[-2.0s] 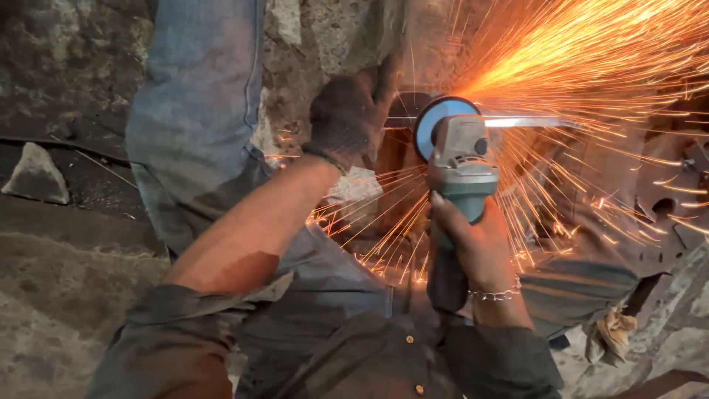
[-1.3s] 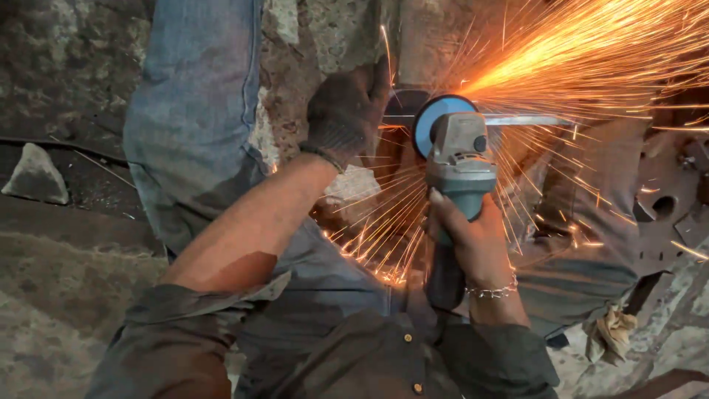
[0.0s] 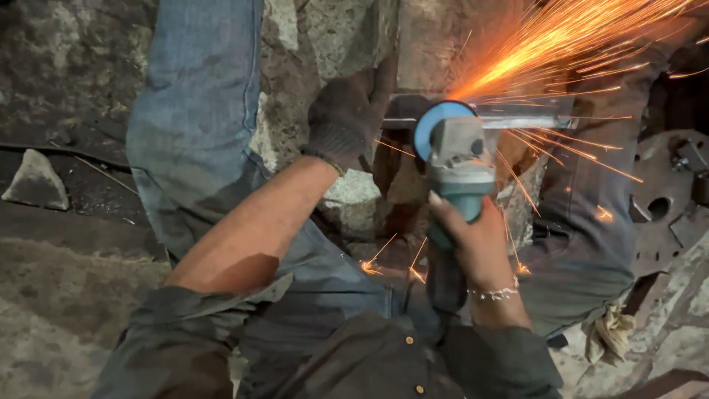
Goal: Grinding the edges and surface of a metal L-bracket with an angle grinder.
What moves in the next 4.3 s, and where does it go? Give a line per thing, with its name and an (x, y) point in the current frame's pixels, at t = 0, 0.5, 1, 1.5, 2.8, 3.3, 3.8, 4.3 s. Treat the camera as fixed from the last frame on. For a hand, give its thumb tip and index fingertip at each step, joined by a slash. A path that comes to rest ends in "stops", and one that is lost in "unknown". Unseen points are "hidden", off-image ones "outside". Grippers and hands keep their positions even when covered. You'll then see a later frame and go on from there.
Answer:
teal angle grinder with blue disc: (459, 188) (461, 182) (471, 179) (488, 179) (461, 162) (472, 164) (500, 171) (513, 166)
right hand: (439, 198)/(448, 186) (443, 193)/(454, 186) (446, 188)/(459, 179) (458, 185)/(466, 182) (437, 170)/(452, 160) (441, 173)/(457, 164) (475, 171)/(479, 168) (492, 163)/(492, 165)

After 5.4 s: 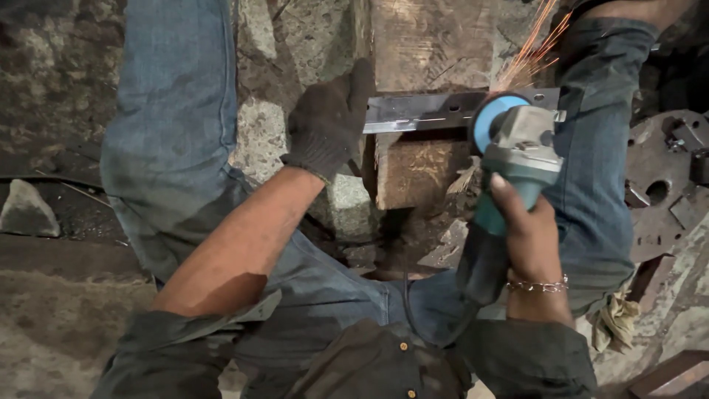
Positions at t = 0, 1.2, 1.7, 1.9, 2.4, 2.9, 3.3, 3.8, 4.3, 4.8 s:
teal angle grinder with blue disc: (513, 186) (456, 173) (436, 168) (464, 155) (472, 173) (562, 198) (556, 210) (546, 208) (543, 209) (550, 213)
metal L-bracket with holes: (448, 111) (446, 110) (446, 109) (444, 109) (447, 110) (419, 100) (410, 93) (410, 94) (409, 91) (393, 91)
left hand: (370, 63)/(363, 98) (369, 72)/(362, 90) (367, 70)/(358, 92) (366, 66)/(360, 96) (370, 69)/(363, 94) (339, 61)/(328, 63) (338, 30)/(317, 58) (389, 66)/(343, 66) (369, 104)/(367, 39) (365, 101)/(340, 75)
right hand: (499, 184)/(495, 184) (429, 182)/(450, 172) (409, 179)/(438, 156) (437, 160)/(450, 154) (457, 173)/(459, 171) (554, 187)/(545, 185) (542, 206)/(537, 196) (534, 209)/(530, 196) (533, 209)/(526, 197) (538, 210)/(532, 196)

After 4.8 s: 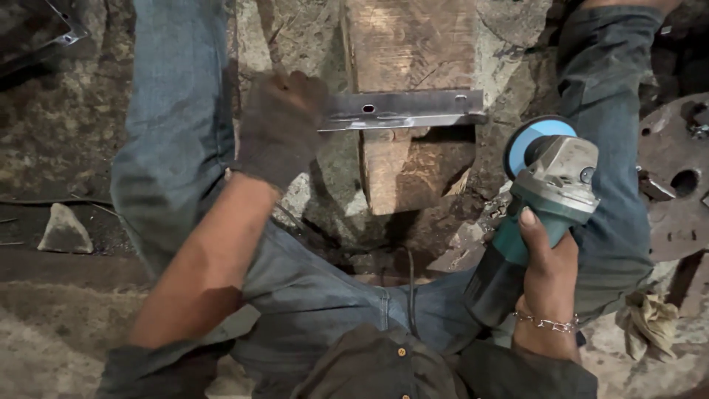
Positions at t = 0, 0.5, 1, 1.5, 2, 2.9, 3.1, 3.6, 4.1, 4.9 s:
teal angle grinder with blue disc: (542, 216) (537, 214) (508, 213) (488, 204) (488, 205) (477, 204) stops
left hand: (339, 125)/(311, 104) (324, 108)/(322, 100) (331, 113)/(330, 101) (343, 118)/(343, 99) (348, 119)/(345, 98) (354, 125)/(340, 98) (345, 120)/(342, 96) stops
right hand: (526, 215)/(524, 199) (519, 215)/(515, 204) (495, 210)/(493, 206) (472, 208)/(471, 199) (468, 208)/(470, 201) (460, 208)/(462, 201) (464, 207)/(463, 203) (464, 204)/(465, 196) stops

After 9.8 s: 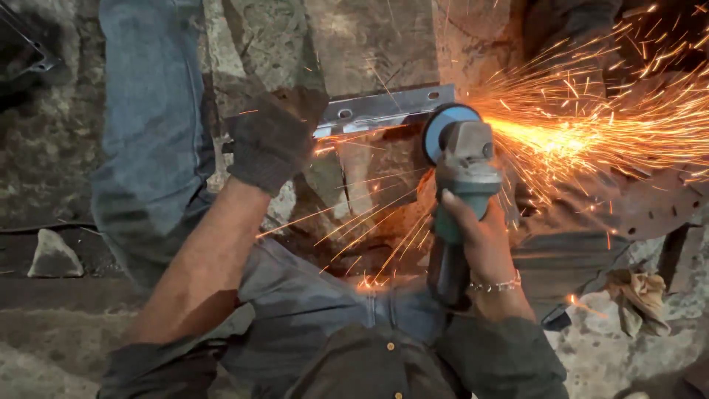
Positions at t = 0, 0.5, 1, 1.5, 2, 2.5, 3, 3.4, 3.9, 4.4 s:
teal angle grinder with blue disc: (464, 197) (451, 191) (461, 189) (458, 201) (455, 187) (465, 188) (465, 196) (461, 199) (446, 193) (454, 185)
left hand: (325, 130)/(313, 107) (319, 124)/(312, 105) (325, 135)/(314, 106) (311, 123)/(312, 108) (325, 127)/(315, 107) (312, 124)/(312, 106) (326, 131)/(313, 105) (317, 125)/(311, 101) stops
right hand: (449, 194)/(447, 189) (435, 195)/(437, 189) (445, 191)/(445, 187) (443, 198)/(444, 191) (440, 193)/(444, 188) (448, 189)/(448, 183) (448, 193)/(447, 188) (446, 195)/(447, 189) (434, 196)/(436, 189) (435, 189)/(439, 183)

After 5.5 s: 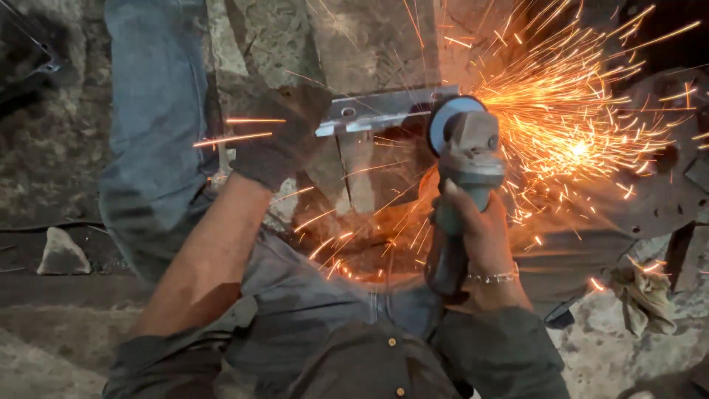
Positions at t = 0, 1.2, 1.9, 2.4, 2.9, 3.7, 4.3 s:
teal angle grinder with blue disc: (465, 186) (503, 210) (485, 206) (476, 198) (462, 194) (462, 187) (461, 199)
right hand: (449, 190)/(449, 185) (499, 210)/(488, 200) (474, 208)/(480, 197) (453, 201)/(453, 195) (445, 196)/(447, 187) (444, 193)/(447, 184) (446, 199)/(453, 182)

